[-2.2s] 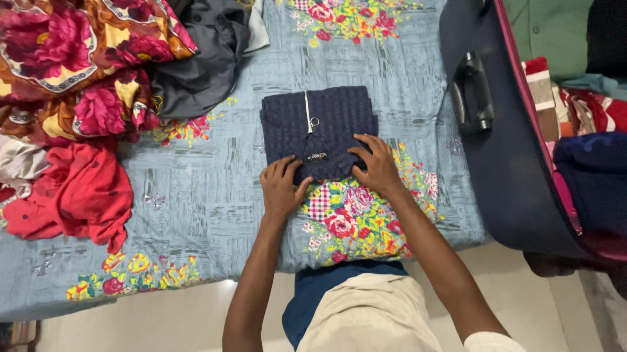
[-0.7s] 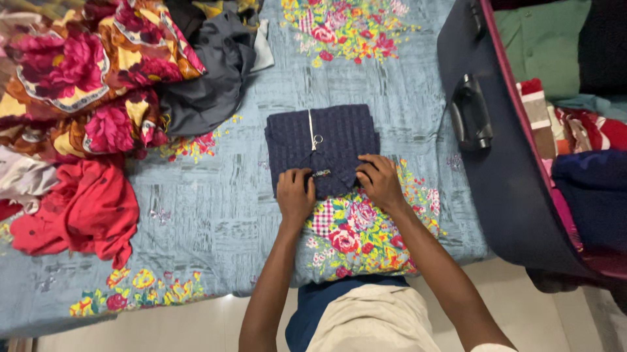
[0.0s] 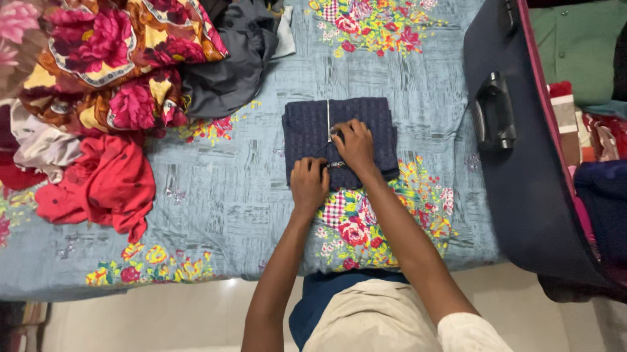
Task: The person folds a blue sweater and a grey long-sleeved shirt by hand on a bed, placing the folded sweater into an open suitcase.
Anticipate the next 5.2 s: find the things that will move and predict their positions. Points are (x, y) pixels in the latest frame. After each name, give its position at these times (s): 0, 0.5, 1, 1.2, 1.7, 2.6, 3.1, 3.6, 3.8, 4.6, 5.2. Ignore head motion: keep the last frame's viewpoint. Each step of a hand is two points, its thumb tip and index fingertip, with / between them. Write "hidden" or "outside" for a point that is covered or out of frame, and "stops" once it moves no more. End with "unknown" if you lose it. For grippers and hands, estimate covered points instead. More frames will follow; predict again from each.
left hand: (325, 170)/(324, 161) (326, 170)/(324, 163) (340, 144)/(319, 125) (342, 147)/(316, 126) (346, 149)/(316, 126) (332, 115)/(329, 101) (331, 114)/(327, 101) (322, 132)/(311, 111) (318, 142)/(306, 123) (317, 141)/(304, 121) (308, 138)/(287, 121)
right hand: (334, 139)/(337, 132) (339, 136)/(342, 136) (340, 136)/(341, 131) (339, 135)/(341, 130) (330, 109)/(332, 107) (337, 143)/(338, 140) (337, 149)/(337, 144) (339, 151)/(336, 147) (338, 153)/(335, 149) (379, 155)/(390, 136) (381, 152)/(396, 133)

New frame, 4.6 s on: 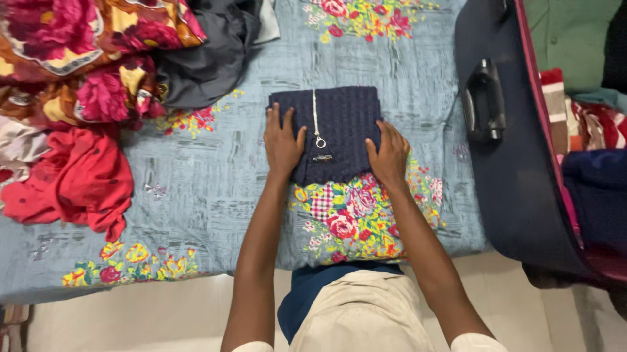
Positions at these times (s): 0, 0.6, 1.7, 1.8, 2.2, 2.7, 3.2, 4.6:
left hand: (304, 128)/(289, 107) (295, 125)/(272, 107) (294, 123)/(273, 107) (295, 123)/(273, 106) (324, 158)/(319, 147) (323, 160)/(318, 154) (325, 155)/(318, 145) (315, 117)/(310, 117)

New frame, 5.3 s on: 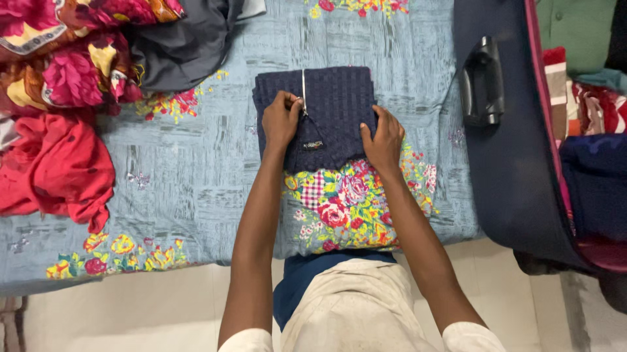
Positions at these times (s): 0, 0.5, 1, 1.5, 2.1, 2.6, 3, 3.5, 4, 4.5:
left hand: (300, 100)/(293, 102) (300, 105)/(297, 109) (300, 120)/(296, 115) (303, 122)/(298, 115) (306, 112)/(297, 110) (303, 106)/(294, 106) (298, 102)/(293, 101) (299, 102)/(294, 102) (303, 127)/(303, 122) (283, 110)/(254, 115)
right hand: (363, 127)/(376, 107) (363, 126)/(375, 107) (364, 126)/(376, 106) (364, 125)/(376, 106) (365, 127)/(377, 107) (365, 128)/(376, 108) (364, 127)/(376, 107) (364, 126)/(377, 107) (364, 126)/(376, 107) (363, 104)/(382, 102)

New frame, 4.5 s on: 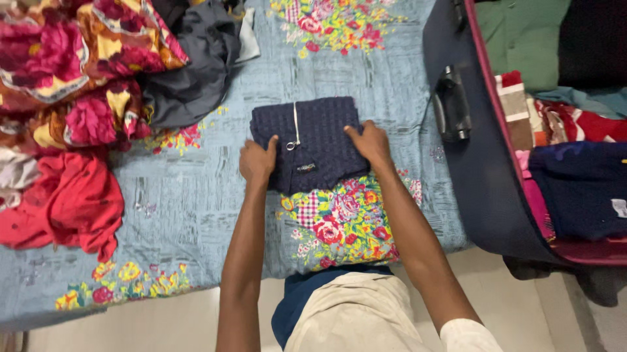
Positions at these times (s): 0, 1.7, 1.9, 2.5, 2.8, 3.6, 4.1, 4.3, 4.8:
navy blue ribbed zip sweater: (310, 145) (600, 125) (582, 104) (562, 111) stops
grey long-sleeved shirt: (194, 70) (194, 70) (194, 70) (194, 70) (194, 70) (194, 70) (209, 73) (228, 98) (270, 143)
left hand: (274, 137)/(248, 144) (562, 136)/(552, 99) (546, 163)/(561, 135) (555, 100)/(563, 84) (340, 114)/(328, 95) (227, 107)/(207, 91) (227, 112)/(223, 116) (278, 150)/(273, 153) (310, 180)/(298, 173)
right hand: (347, 128)/(364, 125) outside (612, 131)/outside unknown

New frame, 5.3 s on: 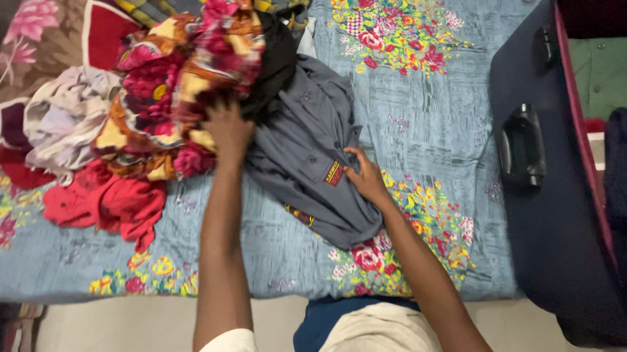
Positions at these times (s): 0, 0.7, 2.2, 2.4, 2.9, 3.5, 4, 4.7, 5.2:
grey long-sleeved shirt: (312, 152) (348, 132) (356, 158) (358, 180) (346, 185) (347, 179) (342, 178) stops
pink and orange floral cloth: (181, 93) (106, 73) (180, 144) stops
left hand: (252, 120)/(229, 92) (151, 91)/(121, 58) (294, 151)/(292, 133) (242, 190)/(235, 174) (427, 228)/(428, 207) (455, 223)/(465, 204) (443, 221)/(435, 207) (427, 221)/(424, 214) (430, 218)/(428, 211)
right hand: (346, 169)/(348, 149) (480, 192)/(491, 183) (462, 229)/(474, 209) (466, 231)/(474, 215) (442, 208)/(452, 195) (457, 210)/(457, 197) (448, 209)/(454, 200) (444, 211)/(448, 205) (434, 219)/(438, 212)

